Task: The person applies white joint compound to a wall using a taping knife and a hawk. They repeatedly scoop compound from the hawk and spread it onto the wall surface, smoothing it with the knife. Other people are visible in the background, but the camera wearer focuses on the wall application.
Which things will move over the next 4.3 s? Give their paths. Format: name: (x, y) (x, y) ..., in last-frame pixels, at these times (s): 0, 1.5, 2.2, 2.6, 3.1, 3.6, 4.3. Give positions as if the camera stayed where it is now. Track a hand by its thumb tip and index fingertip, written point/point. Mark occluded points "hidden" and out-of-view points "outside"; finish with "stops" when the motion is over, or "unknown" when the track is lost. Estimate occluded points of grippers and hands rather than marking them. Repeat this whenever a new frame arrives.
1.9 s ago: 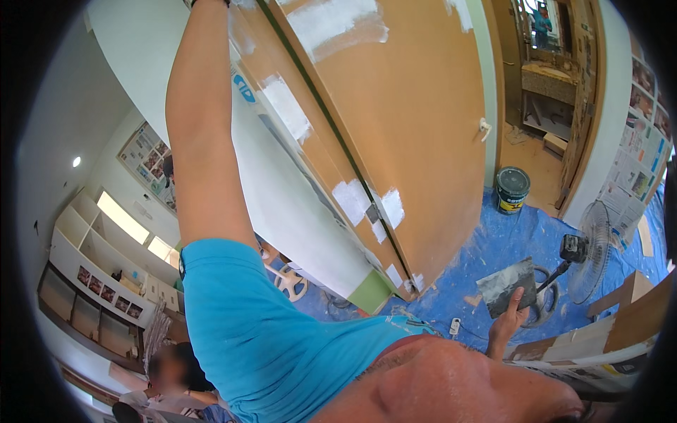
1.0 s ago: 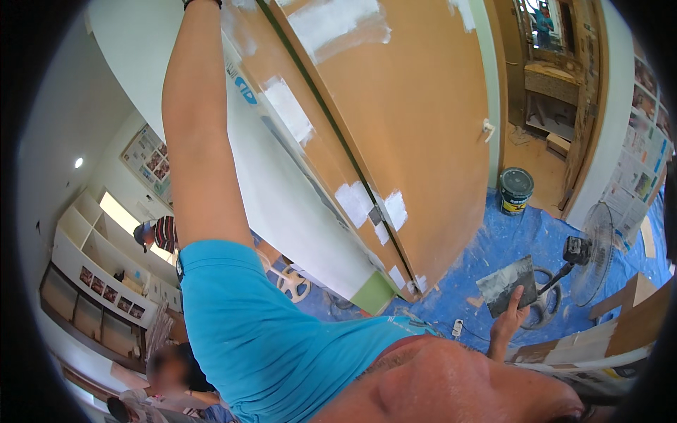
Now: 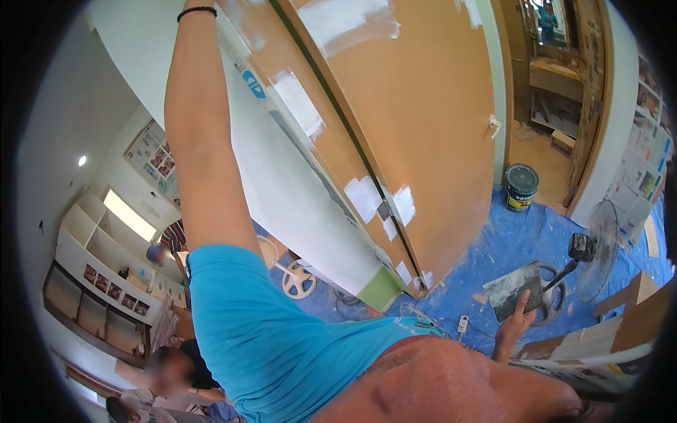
larger metal putty scraper blade: (514, 291) (501, 277) (499, 276) (445, 274) (373, 279) (368, 217) (378, 199)
smaller metal putty scraper blade: hidden (487, 302) (400, 297) (372, 289) (252, 235) (172, 5) hidden
left hand: outside (462, 317)/(485, 316) (389, 287)/(395, 282) (361, 282)/(369, 274) (245, 236)/(238, 218) outside outside
right hand: (528, 292)/(523, 286) (503, 288)/(494, 278) (514, 280)/(506, 265) (451, 283)/(458, 268) (372, 280)/(372, 263) (370, 219)/(363, 209) (384, 196)/(372, 195)

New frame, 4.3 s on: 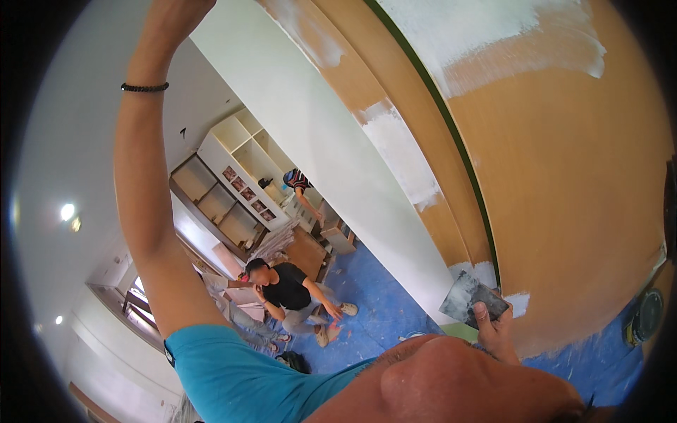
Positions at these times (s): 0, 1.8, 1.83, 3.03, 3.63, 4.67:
right hand: (476, 305)/(474, 286) (476, 308)/(467, 303) (475, 308)/(467, 303) (472, 308)/(464, 304) (474, 308)/(464, 305) (480, 308)/(475, 299)

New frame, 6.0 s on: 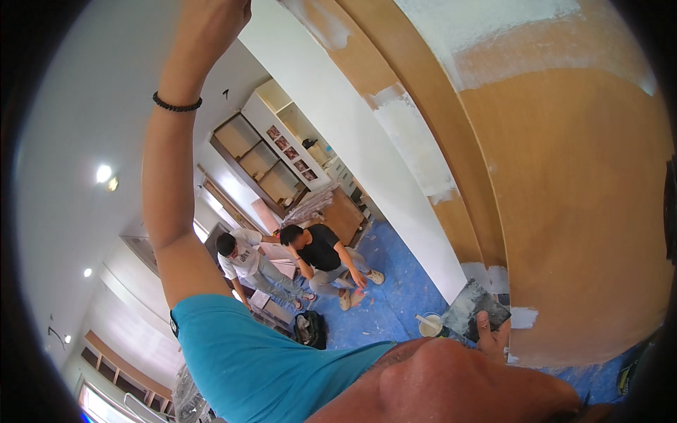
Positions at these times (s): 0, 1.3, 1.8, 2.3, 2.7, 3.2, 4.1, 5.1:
larger metal putty scraper blade: (475, 308) (476, 313) (467, 313) (409, 310) (439, 338) (470, 393) (548, 302) (540, 304)
smaller metal putty scraper blade: hidden hidden (341, 262) (384, 312) (356, 306) (395, 312) (236, 67) hidden
right hand: (482, 314)/(480, 301) (483, 318)/(480, 307) (476, 309)/(476, 298) (415, 303)/(415, 298) (447, 339)/(457, 327) (471, 400)/(492, 390) (555, 300)/(549, 282) (546, 307)/(546, 282)

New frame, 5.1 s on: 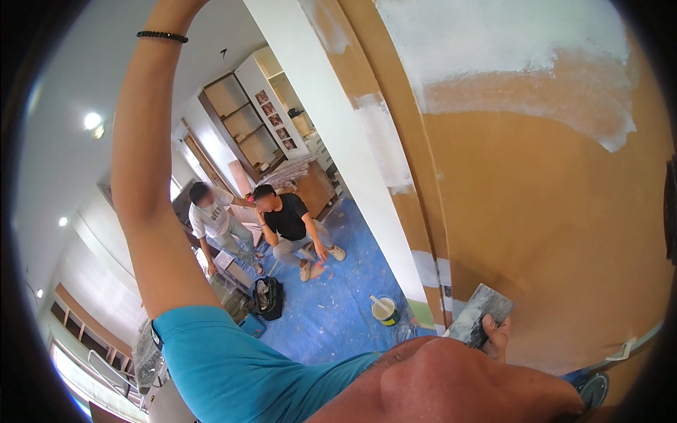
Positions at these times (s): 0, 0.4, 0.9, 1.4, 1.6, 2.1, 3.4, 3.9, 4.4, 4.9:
larger metal putty scraper blade: (479, 315) (477, 316) (475, 319) (470, 322) (474, 319) (412, 301) (452, 271) (510, 263) (503, 263) (502, 263)
smaller metal putty scraper blade: hidden hidden hidden hidden hidden (367, 330) (384, 279) (276, 87) hidden hidden
right hand: (484, 319)/(490, 296) (482, 319)/(488, 298) (479, 321)/(482, 299) (478, 320)/(479, 301) (484, 318)/(484, 298) (417, 293)/(407, 290) (455, 288)/(465, 258) (519, 281)/(527, 255) (505, 279)/(523, 260) (507, 281)/(521, 259)

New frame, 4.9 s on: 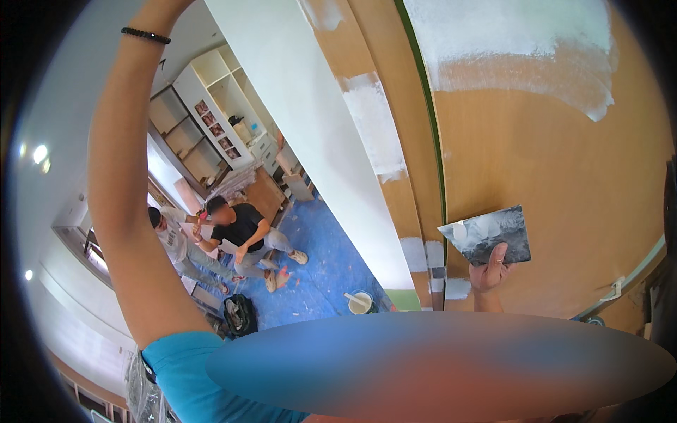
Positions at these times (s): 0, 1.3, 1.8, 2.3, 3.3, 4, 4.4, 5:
larger metal putty scraper blade: (490, 235) (484, 234) (485, 237) (487, 236) (424, 249) (428, 263) (479, 232) (478, 238)
smaller metal putty scraper blade: hidden hidden hidden hidden (310, 294) (357, 254) (338, 54) outside
right hand: (499, 250)/(506, 228) (489, 248)/(500, 230) (489, 250)/(500, 231) (490, 246)/(496, 226) (434, 253)/(434, 232) (429, 272)/(428, 258) (485, 240)/(486, 223) (480, 246)/(488, 227)

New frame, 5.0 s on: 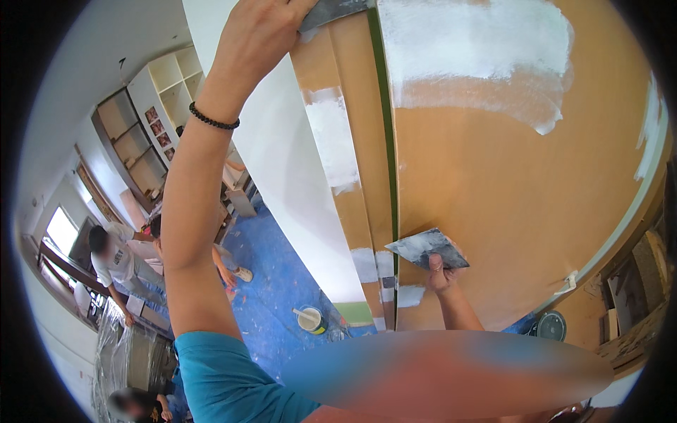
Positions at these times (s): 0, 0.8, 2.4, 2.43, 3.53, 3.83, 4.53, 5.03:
larger metal putty scraper blade: (428, 249) (428, 252) (448, 286) (450, 285) (478, 266) (478, 266) (400, 299) (361, 291)
smaller metal putty scraper blade: (333, 10) (346, 2) (456, 234) (461, 238) (487, 207) (487, 209) (372, 239) (328, 243)
left hand: outside outside (435, 264)/(452, 229) (432, 269)/(453, 225) outside outside (336, 317)/(370, 291) (322, 334)/(311, 307)
right hand: (431, 256)/(437, 239) (430, 260)/(442, 244) (464, 287)/(455, 251) (469, 285)/(461, 251) (495, 265)/(492, 241) (495, 268)/(492, 243) (412, 284)/(394, 272) (365, 279)/(350, 273)

